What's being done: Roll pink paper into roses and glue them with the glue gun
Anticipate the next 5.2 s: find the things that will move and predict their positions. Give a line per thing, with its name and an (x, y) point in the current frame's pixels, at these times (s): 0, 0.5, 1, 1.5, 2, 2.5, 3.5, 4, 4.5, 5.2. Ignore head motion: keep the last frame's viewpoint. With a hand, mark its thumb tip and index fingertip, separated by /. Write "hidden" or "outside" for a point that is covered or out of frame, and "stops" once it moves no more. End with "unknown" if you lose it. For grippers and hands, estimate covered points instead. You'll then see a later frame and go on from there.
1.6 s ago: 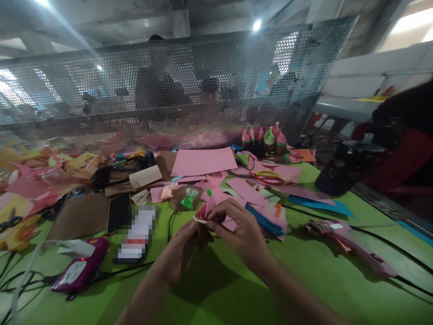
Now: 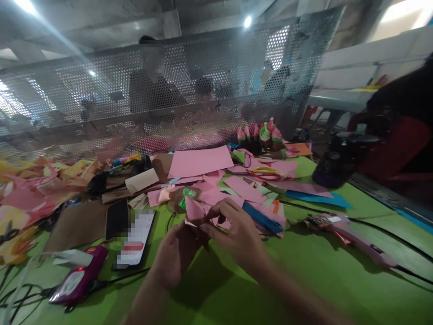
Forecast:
left hand: (190, 219)/(198, 218) (190, 218)/(202, 215) (191, 220)/(196, 212) (193, 224)/(195, 210) (206, 227)/(194, 205) (202, 227)/(189, 204) (196, 232)/(188, 203) (197, 230)/(188, 204) (204, 231)/(188, 204) (207, 232)/(191, 208)

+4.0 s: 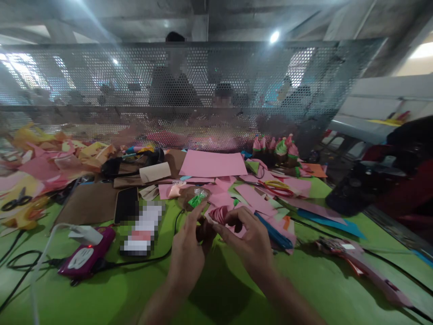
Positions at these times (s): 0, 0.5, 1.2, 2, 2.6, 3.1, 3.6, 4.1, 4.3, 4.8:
pink and brown paper ice cream cone: (214, 220) (213, 219) (215, 219) (217, 220) (209, 216) (202, 215) (201, 214) (204, 211) (204, 211) (215, 215)
left hand: (209, 232)/(203, 204) (217, 234)/(203, 204) (220, 236)/(204, 208) (213, 234)/(203, 203) (217, 225)/(200, 205) (215, 227)/(198, 204) (211, 222)/(197, 203) (209, 221)/(198, 205) (203, 219)/(195, 207) (206, 223)/(206, 215)
right hand: (217, 221)/(226, 225) (220, 220)/(226, 226) (220, 220)/(227, 225) (219, 221)/(224, 225) (225, 224)/(220, 225) (212, 240)/(208, 235) (214, 240)/(208, 231) (214, 242)/(209, 232) (213, 243)/(209, 233) (246, 219)/(243, 210)

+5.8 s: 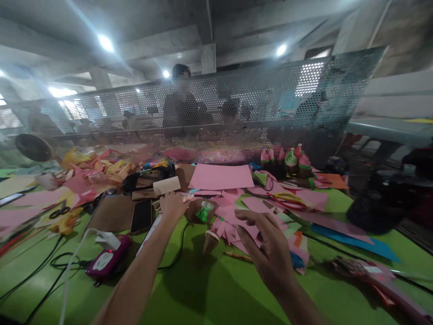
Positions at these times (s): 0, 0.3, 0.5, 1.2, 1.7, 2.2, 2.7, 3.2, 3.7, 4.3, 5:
small clear bag of peach beads: (187, 197) (194, 192) (211, 204) (226, 224) (224, 224) (224, 222) (222, 227) (220, 228) (211, 217) (194, 204) (188, 204)
left hand: (188, 198)/(184, 191) (192, 196)/(192, 193) (208, 208)/(209, 195) (223, 225)/(223, 227) (223, 226)/(224, 228) (225, 224)/(221, 224) (225, 224)/(222, 225) (223, 225)/(221, 226) (211, 212)/(209, 212) (194, 207)/(192, 198) (205, 210)/(205, 197)
right hand: (240, 227)/(237, 218) (238, 226)/(234, 218) (236, 225)/(235, 218) (232, 229)/(232, 235) (230, 229)/(229, 227) (231, 228)/(228, 223) (230, 232)/(234, 233) (224, 236)/(233, 232) (242, 217)/(243, 223) (238, 215)/(235, 220) (244, 214)/(241, 220)

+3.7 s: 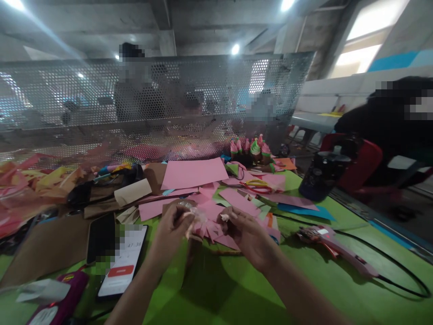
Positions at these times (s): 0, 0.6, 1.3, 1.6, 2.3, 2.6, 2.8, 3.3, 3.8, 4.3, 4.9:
pink and brown paper ice cream cone: (194, 246) (194, 246) (194, 246) (194, 246) (194, 246) (191, 236) (192, 237) (189, 225) (193, 224) (201, 227) (199, 225)
small clear bag of peach beads: (192, 219) (170, 207) (164, 210) stops
tiny pale peach bead: (225, 217) (220, 220) (226, 215) (225, 216) (224, 219) (224, 223) (225, 217) (221, 219) (217, 226) (219, 229) (218, 223)
left hand: (191, 214)/(189, 214) (171, 210)/(167, 200) (184, 212)/(182, 198) (192, 217)/(195, 203) (187, 213)/(189, 204) (194, 232)/(183, 236) (197, 246)/(186, 242) (194, 226)/(193, 222) (197, 226)/(198, 222) (207, 229)/(207, 227) (204, 228)/(206, 226)
right hand: (226, 214)/(226, 219) (221, 213)/(218, 217) (227, 211)/(224, 217) (227, 215)/(228, 220) (224, 219)/(224, 214) (220, 223)/(224, 216) (221, 216)/(221, 218) (221, 219)/(220, 219) (217, 225)/(218, 222) (218, 218)/(220, 230) (217, 225)/(216, 217)

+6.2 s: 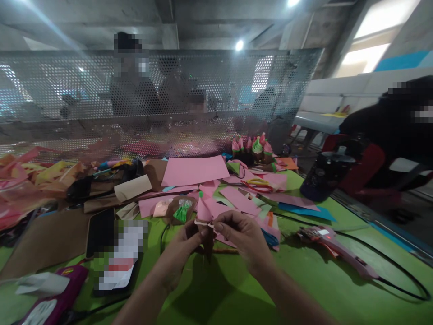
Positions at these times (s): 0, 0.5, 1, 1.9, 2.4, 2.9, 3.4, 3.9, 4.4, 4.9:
pink and brown paper ice cream cone: (204, 225) (204, 226) (205, 225) (210, 226) (208, 225) (208, 225) (209, 225) (199, 219) stops
left hand: (212, 229)/(212, 228) (211, 226)/(211, 227) (209, 224)/(209, 225) (206, 228)/(208, 228) (210, 229)/(211, 227) (217, 234)/(213, 232) (218, 236)/(212, 230) (212, 228)/(203, 228) (209, 226)/(200, 223) (209, 229)/(200, 221)
right hand: (212, 224)/(215, 226) (212, 227)/(212, 228) (210, 228)/(218, 228) (215, 223)/(223, 224) (213, 224)/(224, 225) (213, 222)/(224, 224) (214, 221)/(223, 225) (212, 240)/(205, 241) (208, 246)/(204, 239) (205, 248)/(203, 243)

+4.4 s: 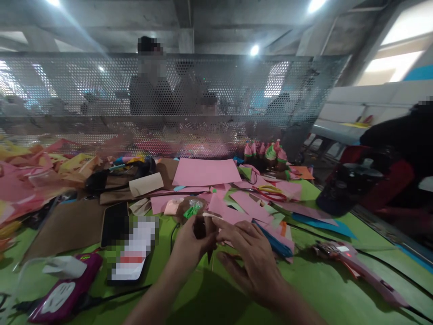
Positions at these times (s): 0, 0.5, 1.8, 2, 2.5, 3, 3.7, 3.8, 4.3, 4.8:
left hand: (223, 230)/(212, 226) (223, 233)/(212, 224) (214, 234)/(210, 225) (217, 232)/(211, 223) (219, 231)/(212, 222) (217, 233)/(210, 225) (213, 235)/(211, 226) (213, 235)/(211, 226) (211, 236)/(211, 226) (218, 232)/(211, 224)
right hand: (222, 249)/(218, 242) (219, 252)/(217, 246) (223, 243)/(219, 234) (226, 243)/(221, 238) (220, 249)/(218, 242) (217, 253)/(214, 244) (212, 256)/(211, 242) (212, 256)/(210, 242) (219, 248)/(216, 239) (221, 248)/(215, 236)

